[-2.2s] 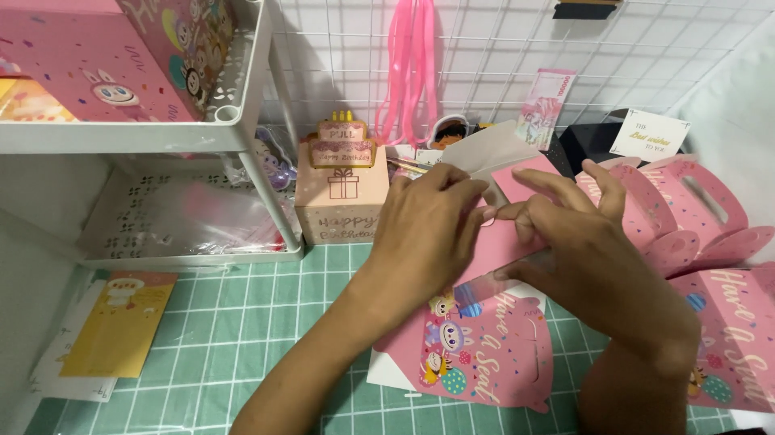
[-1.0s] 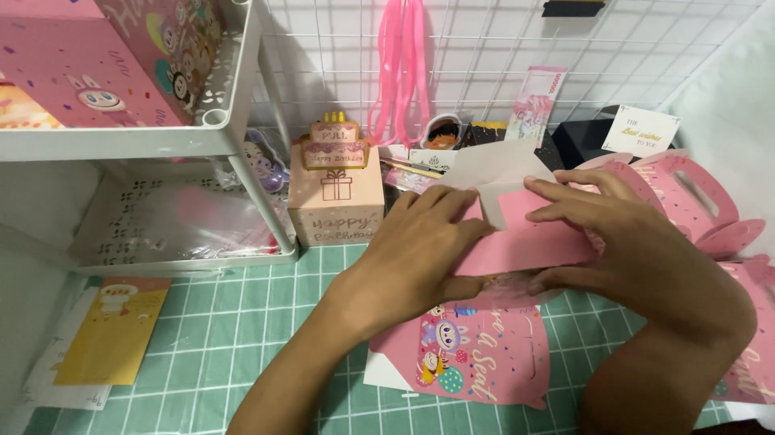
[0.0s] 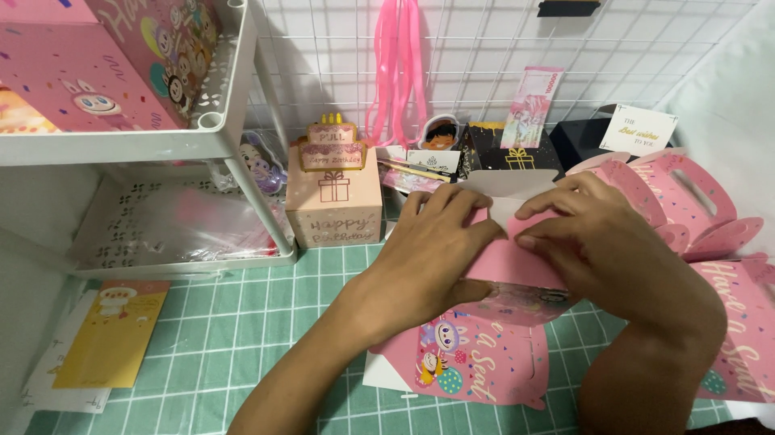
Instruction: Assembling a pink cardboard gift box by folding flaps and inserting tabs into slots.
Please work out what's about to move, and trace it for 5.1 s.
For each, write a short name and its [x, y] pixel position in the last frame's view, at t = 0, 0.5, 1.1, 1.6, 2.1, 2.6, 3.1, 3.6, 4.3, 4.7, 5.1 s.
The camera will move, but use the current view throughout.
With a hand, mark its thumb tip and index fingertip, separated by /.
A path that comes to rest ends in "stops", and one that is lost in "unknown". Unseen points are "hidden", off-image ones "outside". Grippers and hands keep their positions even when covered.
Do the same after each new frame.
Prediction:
pink cardboard gift box: [511, 254] [505, 259] [484, 269] [478, 254] [448, 261] [432, 260] [426, 265] [430, 266] [444, 262] stops
left hand: [487, 291]/[499, 237] [431, 258]/[486, 219] [438, 347]/[458, 213] [432, 335]/[451, 191] [388, 329]/[438, 207] [367, 334]/[422, 210] [364, 333]/[420, 216] [366, 335]/[424, 221] [381, 337]/[429, 219] stops
right hand: [525, 242]/[515, 246] [540, 221]/[538, 184] [514, 277]/[502, 244] [496, 267]/[471, 224] [479, 290]/[445, 223] [490, 289]/[446, 220] [459, 211]/[461, 194] [471, 217]/[475, 204] [457, 240]/[477, 216] [459, 250]/[466, 227] [464, 250]/[462, 224]

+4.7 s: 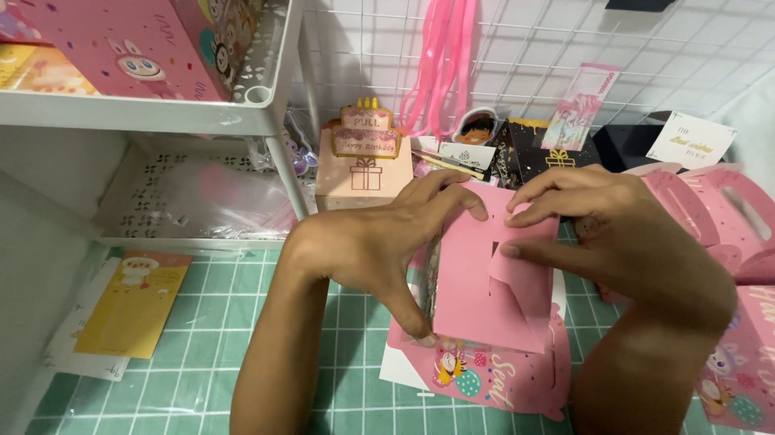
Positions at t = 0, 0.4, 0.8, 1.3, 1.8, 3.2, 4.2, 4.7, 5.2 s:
pink cardboard gift box: [493, 268] [493, 270] [489, 270] [483, 247] [490, 230] [502, 308] [492, 261] [479, 276] [489, 275]
left hand: [419, 341]/[478, 225] [417, 340]/[479, 225] [421, 339]/[478, 224] [430, 318]/[472, 198] [431, 238]/[443, 139] [450, 228]/[460, 205] [438, 247]/[438, 228] [423, 219]/[441, 214] [430, 200]/[409, 211]
right hand: [506, 257]/[516, 233] [512, 258]/[512, 229] [505, 270]/[503, 239] [588, 376]/[510, 224] [561, 348]/[557, 136] [492, 185]/[477, 170] [456, 280]/[460, 275] [470, 240]/[479, 247] [535, 345]/[586, 274]

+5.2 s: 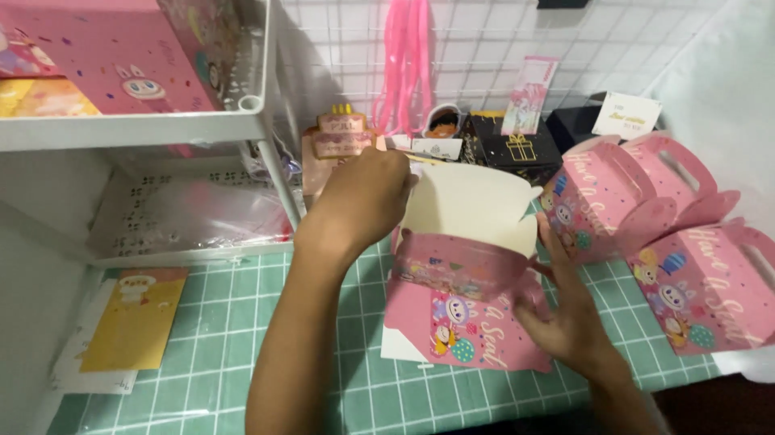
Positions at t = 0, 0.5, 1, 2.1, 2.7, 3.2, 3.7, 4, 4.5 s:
pink cardboard gift box: [466, 239] [464, 245] [450, 244] [451, 251] [454, 254] [453, 259] [451, 259] [453, 262] [446, 262]
left hand: [408, 180]/[391, 193] [425, 238]/[420, 190] [409, 266]/[408, 258] [419, 274]/[402, 276] [428, 263]/[399, 219] [446, 293]/[440, 256] [444, 294]/[441, 272] [418, 244]/[401, 212] [404, 237]/[399, 228]
right hand: [514, 297]/[546, 226] [475, 283]/[516, 215] [467, 285]/[467, 264] [491, 276]/[478, 267] [470, 279]/[479, 249] [456, 297]/[457, 265] [459, 296]/[461, 270] [511, 234]/[531, 196] [475, 238]/[493, 226]

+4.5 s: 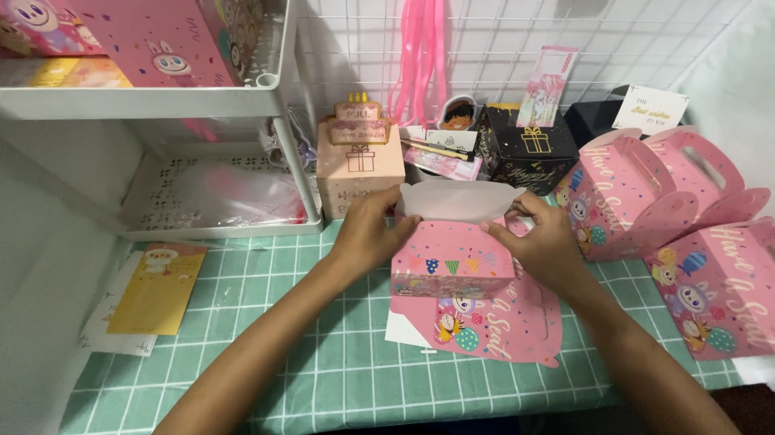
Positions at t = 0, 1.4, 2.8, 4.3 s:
pink cardboard gift box: [453, 248] [452, 257] [450, 257] [457, 266]
left hand: [412, 222]/[407, 213] [436, 252]/[435, 213] [396, 241]/[399, 204] [387, 248]/[396, 224]
right hand: [483, 226]/[502, 215] [442, 310]/[456, 235] [399, 315]/[430, 230] [491, 290]/[506, 271]

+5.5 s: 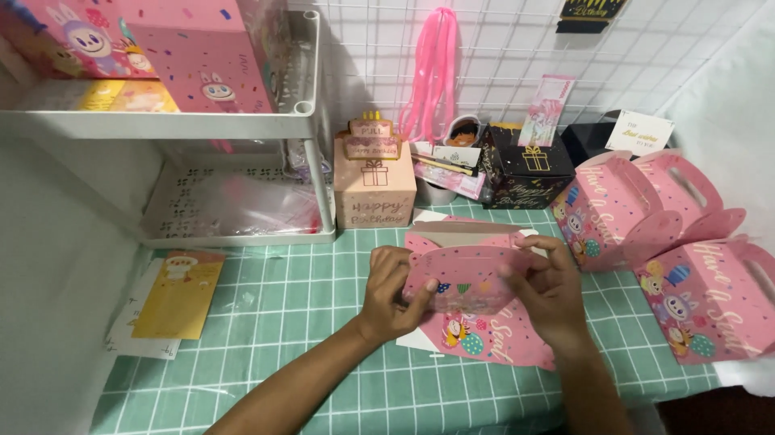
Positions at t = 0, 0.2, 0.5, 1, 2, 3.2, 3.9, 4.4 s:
pink cardboard gift box: [466, 271] [467, 268] [465, 265] [467, 224] [472, 230] [469, 242] stops
left hand: [431, 283]/[419, 287] [451, 288]/[431, 288] [452, 278]/[441, 279] [460, 223]/[461, 210] [457, 235]/[465, 214] [457, 248]/[450, 246] [452, 238]/[455, 221] [435, 237]/[438, 221]
right hand: [503, 271]/[516, 246] [501, 269]/[520, 252] [494, 271]/[503, 261] [501, 201]/[512, 196] [489, 233]/[494, 234] [475, 258]/[485, 236] [489, 248]/[500, 221] [505, 247]/[533, 223]

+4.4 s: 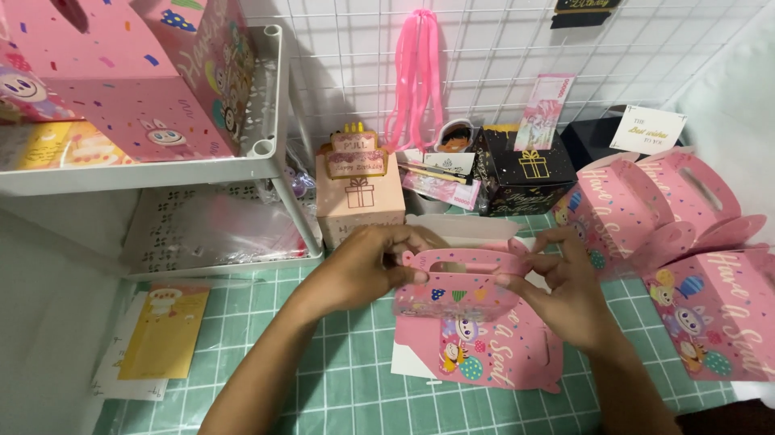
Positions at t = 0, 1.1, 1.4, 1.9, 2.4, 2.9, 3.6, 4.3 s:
left hand: [420, 280]/[424, 260] [426, 255]/[429, 270] [410, 238]/[412, 216] [411, 208]/[419, 203] [476, 334]/[462, 276] [428, 263]/[432, 247] [425, 266]/[428, 248] [428, 257]/[439, 237]
right hand: [500, 279]/[530, 252] [520, 285]/[541, 249] [536, 253]/[543, 223] [525, 248]/[536, 227] [514, 289]/[489, 268] [505, 266]/[512, 247] [483, 272]/[487, 255] [479, 262]/[481, 242]

